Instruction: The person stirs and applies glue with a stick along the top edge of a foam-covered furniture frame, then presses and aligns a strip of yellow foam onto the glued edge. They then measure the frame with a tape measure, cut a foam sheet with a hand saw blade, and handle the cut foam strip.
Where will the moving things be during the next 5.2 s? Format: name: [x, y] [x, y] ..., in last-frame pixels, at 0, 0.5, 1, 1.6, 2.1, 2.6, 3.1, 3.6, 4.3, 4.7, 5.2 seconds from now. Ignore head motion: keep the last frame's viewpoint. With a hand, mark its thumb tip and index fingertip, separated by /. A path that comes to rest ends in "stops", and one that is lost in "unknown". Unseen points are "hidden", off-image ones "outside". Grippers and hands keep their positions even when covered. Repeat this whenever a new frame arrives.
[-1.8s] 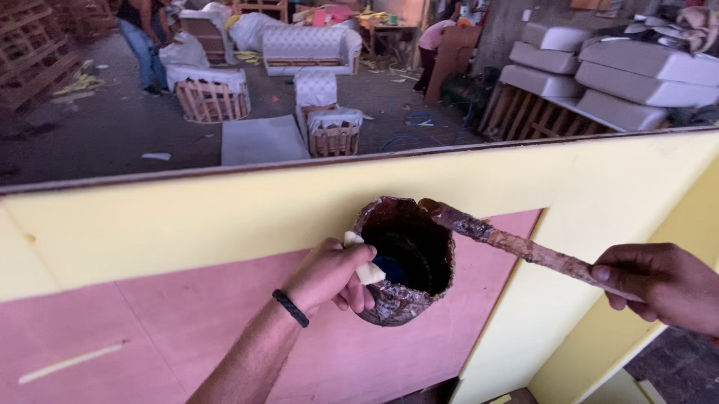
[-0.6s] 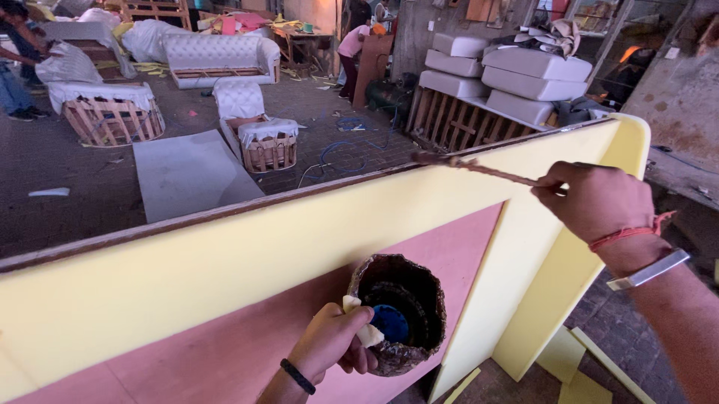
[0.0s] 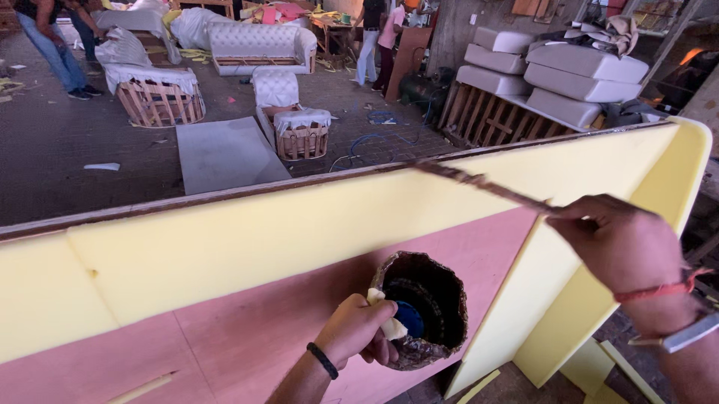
glue-crusted pot with foam grip pad: [419, 310] [422, 295] [412, 290] [380, 285] [307, 250] [231, 266] [203, 277] [205, 239] [209, 223] [191, 213] [164, 199]
wooden glue stick: [519, 199] [504, 185] [531, 187] [506, 183] [397, 151] [321, 169] [255, 271] [267, 212] [282, 224] [277, 211] [250, 172]
left hand: [390, 303]/[391, 339] [395, 287]/[396, 321] [388, 282]/[387, 314] [350, 280]/[352, 317] [273, 249]/[284, 273] [196, 259]/[201, 288] [195, 282]/[182, 317] [184, 242]/[182, 265] [191, 225]/[193, 241] [175, 213]/[179, 225] [147, 196]/[143, 213]
right hand: [551, 222]/[562, 215] [504, 196]/[514, 191] [551, 192]/[557, 188] [515, 192]/[522, 188] [394, 158]/[402, 155] [329, 174]/[349, 143] [261, 303]/[261, 300] [277, 212]/[282, 211] [297, 222]/[299, 219] [292, 209]/[296, 213] [260, 181]/[265, 187]

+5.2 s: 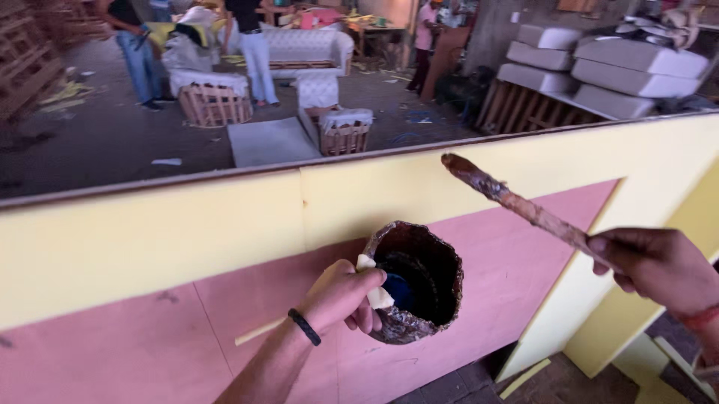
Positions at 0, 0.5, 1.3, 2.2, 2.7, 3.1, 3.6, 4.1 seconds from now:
glue-crusted pot with foam grip pad: [413, 282] [361, 276] [424, 282] [409, 263] [425, 264] [446, 264] [424, 292] [300, 354]
wooden glue stick: [539, 217] [479, 164] [503, 175] [432, 183] [568, 158] [619, 147] [651, 154] [383, 226]
left hand: [377, 275]/[372, 310] [339, 263]/[325, 296] [394, 270]/[385, 305] [383, 254]/[376, 284] [396, 252]/[387, 287] [415, 253]/[412, 288] [394, 282]/[389, 322] [266, 330]/[256, 376]
right hand: [594, 241]/[586, 249] [493, 169]/[512, 165] [534, 194]/[545, 192] [477, 195]/[488, 193] [579, 179]/[589, 177] [631, 158]/[640, 161] [667, 170]/[678, 169] [399, 248]/[408, 247]

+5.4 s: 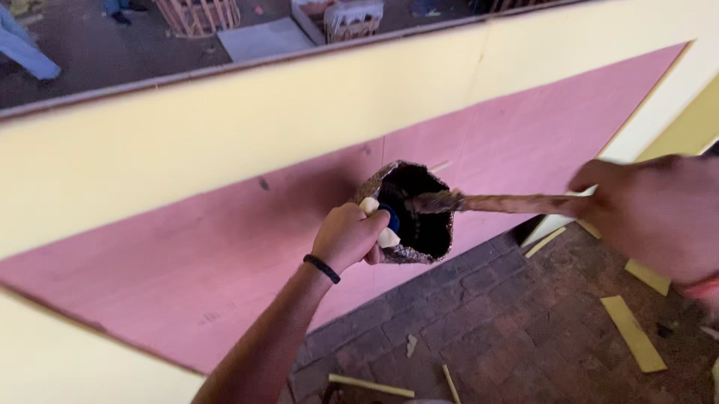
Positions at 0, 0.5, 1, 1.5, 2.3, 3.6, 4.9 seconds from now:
glue-crusted pot with foam grip pad: [407, 213] [337, 250] [253, 259] [210, 266] [224, 240] [257, 240] [267, 229]
wooden glue stick: [539, 204] [461, 204] [386, 217] [367, 249] [411, 210] [414, 70] [388, 50]
left hand: [382, 214]/[376, 251] [325, 255]/[325, 296] [231, 264]/[229, 309] [186, 272]/[186, 320] [194, 244]/[206, 279] [224, 233]/[230, 277] [233, 229]/[242, 266]
right hand: [569, 196]/[580, 185] [460, 209]/[469, 213] [407, 228]/[408, 211] [402, 266]/[402, 256] [458, 221]/[460, 226] [437, 74]/[451, 76] [405, 71]/[414, 64]

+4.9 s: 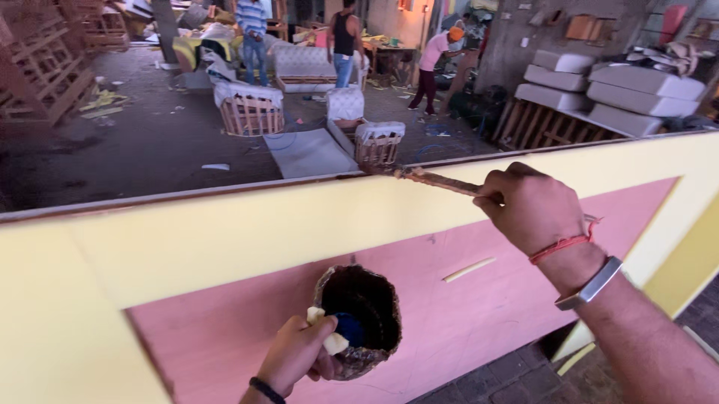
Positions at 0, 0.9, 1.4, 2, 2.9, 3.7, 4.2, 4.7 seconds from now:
glue-crusted pot with foam grip pad: [357, 321] [292, 333] [286, 337] [286, 348] [299, 353] [364, 325] [360, 325] [279, 352]
wooden glue stick: [474, 190] [433, 200] [354, 210] [318, 232] [501, 205] [555, 193] [487, 239] [350, 320]
left hand: [329, 318]/[331, 354] [262, 329]/[263, 367] [258, 331]/[257, 372] [257, 346]/[263, 371] [269, 347]/[274, 368] [338, 320]/[341, 357] [335, 325]/[338, 358] [270, 354]/[272, 392]
right hand: [488, 205]/[494, 201] [431, 204]/[438, 205] [362, 225]/[371, 223] [328, 240]/[334, 239] [496, 201]/[520, 221] [559, 188]/[578, 198] [528, 243]/[521, 223] [352, 315]/[357, 316]

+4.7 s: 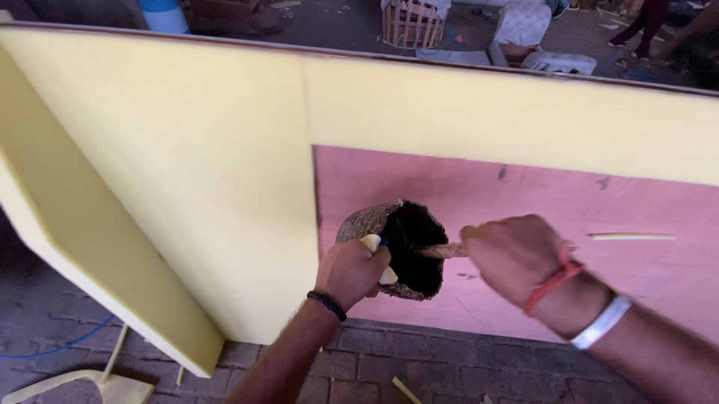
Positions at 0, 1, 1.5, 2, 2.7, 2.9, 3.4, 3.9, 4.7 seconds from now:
glue-crusted pot with foam grip pad: [393, 249] [267, 232] [235, 213] [205, 196] [216, 196] [225, 194] [238, 203] [248, 222] [239, 204]
wooden glue stick: [477, 249] [374, 231] [332, 212] [310, 189] [359, 252] [370, 229] [426, 132] [458, 146] [301, 98]
left hand: [384, 248]/[377, 281] [249, 234]/[250, 265] [220, 217]/[223, 245] [185, 199]/[189, 227] [195, 183]/[181, 216] [206, 175]/[191, 210] [223, 185]/[207, 222] [234, 202]/[219, 236] [223, 190]/[213, 224]
right hand: [482, 245]/[486, 248] [402, 259]/[408, 243] [362, 226]/[373, 208] [343, 196]/[342, 192] [383, 289]/[387, 292] [394, 270]/[398, 272] [419, 157]/[437, 153] [454, 159]/[476, 165] [313, 111]/[326, 109]

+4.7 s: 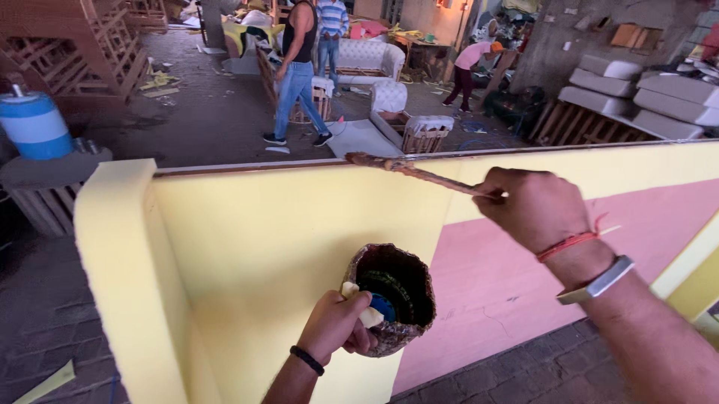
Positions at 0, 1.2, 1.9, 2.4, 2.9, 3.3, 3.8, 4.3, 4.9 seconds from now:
glue-crusted pot with foam grip pad: [390, 300] [315, 294] [299, 298] [309, 302] [318, 303] [322, 308] [340, 313] [338, 312] [342, 299]
wooden glue stick: [463, 189] [327, 183] [397, 186] [406, 151] [316, 193] [488, 193] [306, 194] [515, 195] [305, 164]
left hand: [364, 292]/[366, 331] [290, 297]/[297, 332] [271, 300]/[276, 335] [280, 302]/[287, 336] [292, 302]/[296, 337] [295, 305]/[301, 339] [312, 308]/[316, 342] [311, 306]/[315, 345] [316, 296]/[320, 330]
right hand: [491, 197]/[497, 194] [348, 201]/[356, 193] [417, 210]/[427, 203] [420, 164]/[427, 157] [336, 199]/[338, 195] [511, 203]/[501, 209] [338, 196]/[342, 207] [536, 216]/[522, 212] [325, 181]/[324, 167]

